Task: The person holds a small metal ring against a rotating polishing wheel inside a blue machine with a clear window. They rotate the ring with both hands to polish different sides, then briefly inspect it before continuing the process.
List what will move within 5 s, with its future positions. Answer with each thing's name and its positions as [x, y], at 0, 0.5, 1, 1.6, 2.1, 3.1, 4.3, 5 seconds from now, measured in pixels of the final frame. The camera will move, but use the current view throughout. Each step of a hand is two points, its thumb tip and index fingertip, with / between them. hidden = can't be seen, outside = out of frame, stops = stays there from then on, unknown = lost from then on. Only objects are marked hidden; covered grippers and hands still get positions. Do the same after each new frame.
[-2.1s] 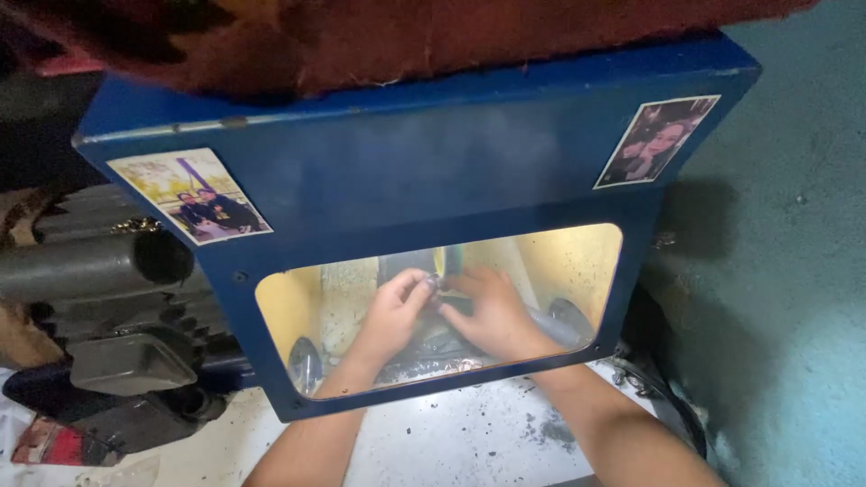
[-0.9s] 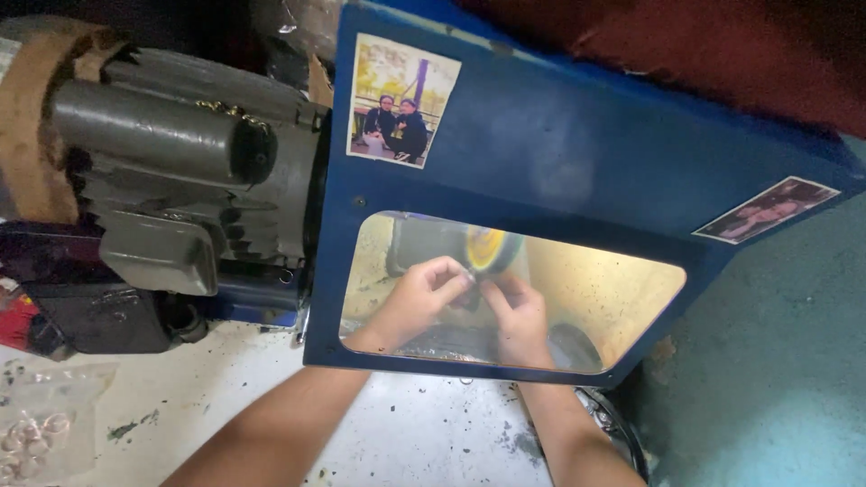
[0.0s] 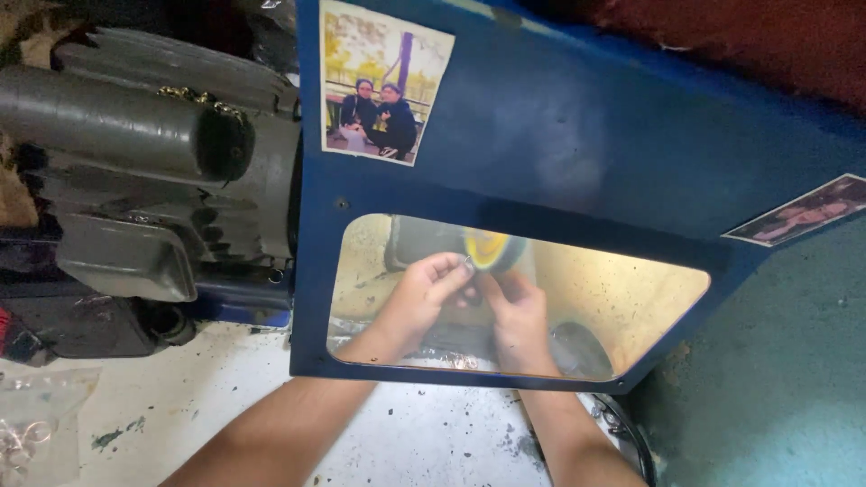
small metal ring: [472, 268] [479, 285] [480, 279] [473, 266] [473, 272] [478, 274] [473, 268] [473, 268]
left hand: [474, 266]/[481, 267] [477, 288]/[474, 275] [476, 284]/[477, 282] [472, 273]/[475, 269] stops
right hand: [475, 271]/[473, 274] [477, 293]/[482, 284] [486, 280]/[481, 277] [481, 268]/[474, 272] [480, 272]/[476, 276] [485, 277]/[483, 276] [478, 271]/[477, 277] [478, 278]/[477, 281]

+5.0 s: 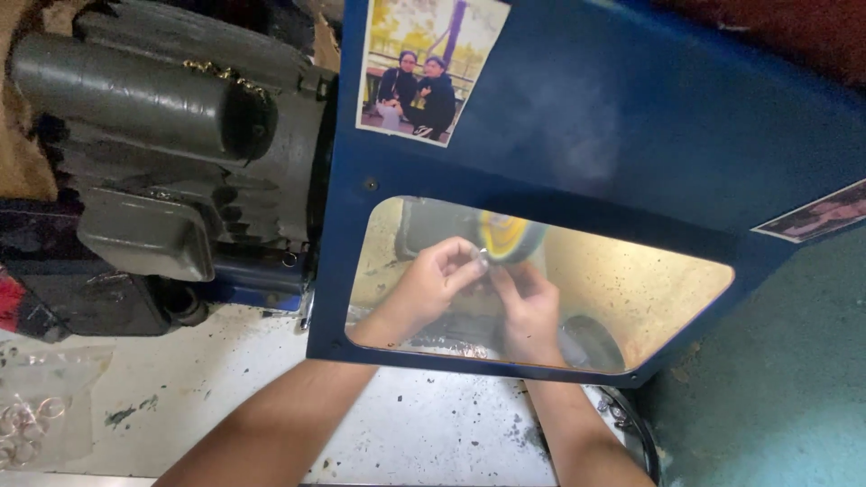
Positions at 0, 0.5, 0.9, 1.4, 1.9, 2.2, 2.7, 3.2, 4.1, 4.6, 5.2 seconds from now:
small metal ring: [486, 257] [491, 269] [490, 259] [495, 270] [497, 269] [490, 261] [490, 266] [493, 264] [488, 262] [496, 277] [488, 257]
left hand: [488, 264]/[487, 260] [489, 267]/[490, 266] [488, 263]/[493, 259] [491, 275]/[490, 252] [494, 274]/[479, 252] [489, 266]/[465, 251] [484, 272]/[465, 249] [490, 262]/[495, 261] stops

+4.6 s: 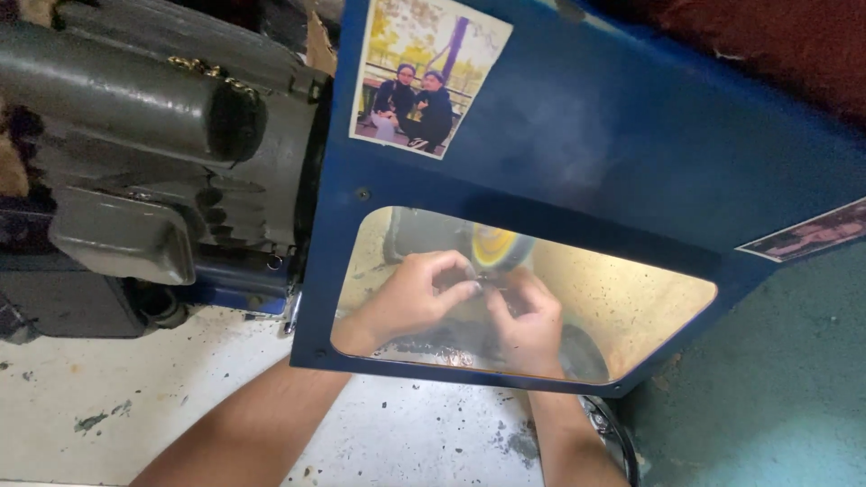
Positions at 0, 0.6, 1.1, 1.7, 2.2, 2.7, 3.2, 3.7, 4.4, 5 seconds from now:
small metal ring: [483, 283] [476, 263] [484, 285] [477, 267] [484, 282] [474, 265] [476, 269] [482, 291] [482, 276] [484, 271]
left hand: [479, 284]/[478, 277] [474, 265]/[480, 271] [480, 283]/[478, 273] [475, 267]/[481, 270] [480, 283]/[477, 275] [472, 266]/[479, 267] [471, 272]/[479, 271] [483, 293]/[483, 301] [478, 277]/[482, 279] [482, 270]/[485, 275]
right hand: [481, 284]/[487, 278] [476, 268]/[475, 272] [483, 289]/[487, 283] [480, 270]/[480, 266] [484, 288]/[487, 281] [475, 267]/[474, 274] [475, 276]/[480, 276] [481, 301]/[497, 287] [483, 276]/[483, 266] [485, 270]/[479, 272]

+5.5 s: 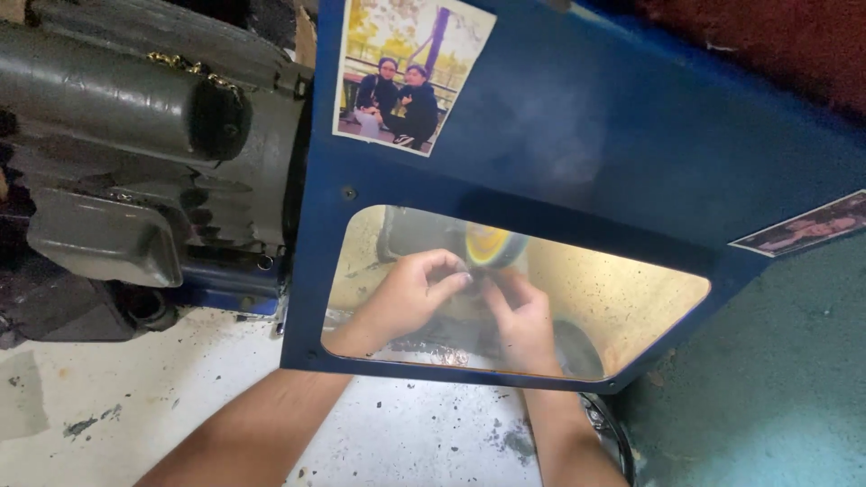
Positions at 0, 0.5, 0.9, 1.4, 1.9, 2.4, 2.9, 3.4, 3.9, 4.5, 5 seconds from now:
small metal ring: [476, 273] [467, 261] [461, 275] [441, 248] [436, 244] [440, 249] [471, 272] stops
green polishing compound bar: hidden hidden hidden [450, 288] [471, 292] [490, 282] hidden hidden hidden hidden hidden
left hand: [468, 274]/[469, 270] [468, 269]/[473, 266] [460, 274]/[461, 265] [436, 250]/[435, 247] [433, 246]/[428, 241] [438, 249]/[435, 246] [466, 271]/[467, 274] [470, 268]/[470, 273] [472, 275]/[467, 279] [473, 269]/[477, 272] [470, 267]/[474, 266]
right hand: [474, 276]/[476, 266] [468, 266]/[467, 275] [460, 290]/[469, 275] [449, 308]/[452, 272] [456, 304]/[465, 271] [469, 283]/[485, 268] [474, 280]/[469, 275] [480, 267]/[472, 272] [473, 272]/[469, 277] [483, 271]/[478, 266] [474, 270]/[475, 260]

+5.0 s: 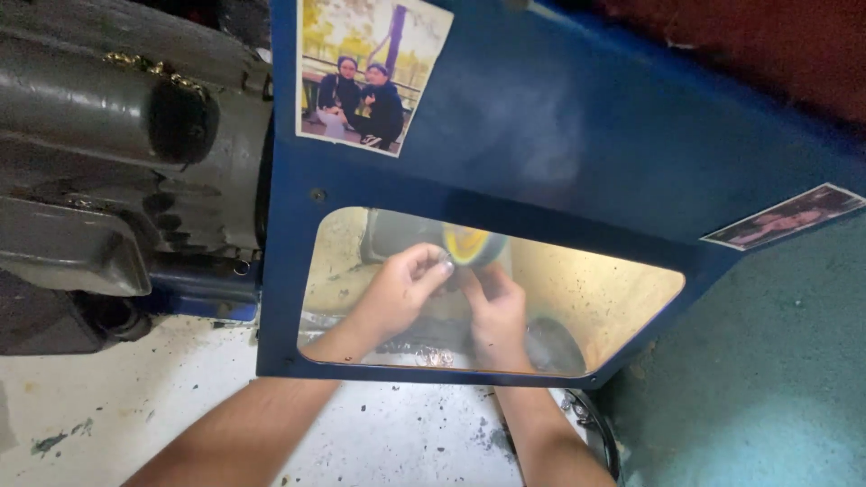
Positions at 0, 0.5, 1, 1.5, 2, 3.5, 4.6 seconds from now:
left hand: [452, 265]/[456, 264] [452, 274]/[455, 278] [447, 266]/[448, 272] [458, 271]/[463, 271] [457, 268]/[461, 266] [449, 283]/[448, 278] [450, 264]/[459, 267]

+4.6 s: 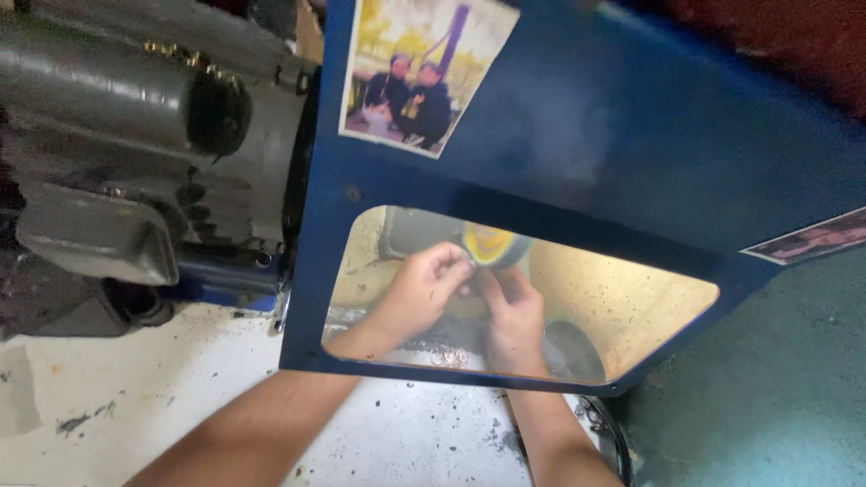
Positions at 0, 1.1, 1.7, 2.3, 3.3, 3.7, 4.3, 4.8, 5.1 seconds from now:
small metal ring: [474, 264] [474, 267] [474, 276] [476, 273] [480, 285] [471, 264] [479, 293] stops
left hand: [470, 263]/[478, 266] [473, 266]/[452, 253] [470, 279]/[452, 257] [473, 267]/[476, 270] [478, 285]/[482, 287] [468, 264]/[475, 270] [478, 300]/[476, 285] [476, 301]/[479, 275] [472, 300]/[477, 277]
right hand: [478, 270]/[479, 257] [474, 263]/[470, 267] [473, 279]/[474, 276] [475, 276]/[471, 271] [478, 292]/[482, 283] [476, 265]/[473, 263] [483, 301]/[480, 299] [483, 291]/[475, 293] [476, 291]/[467, 295]

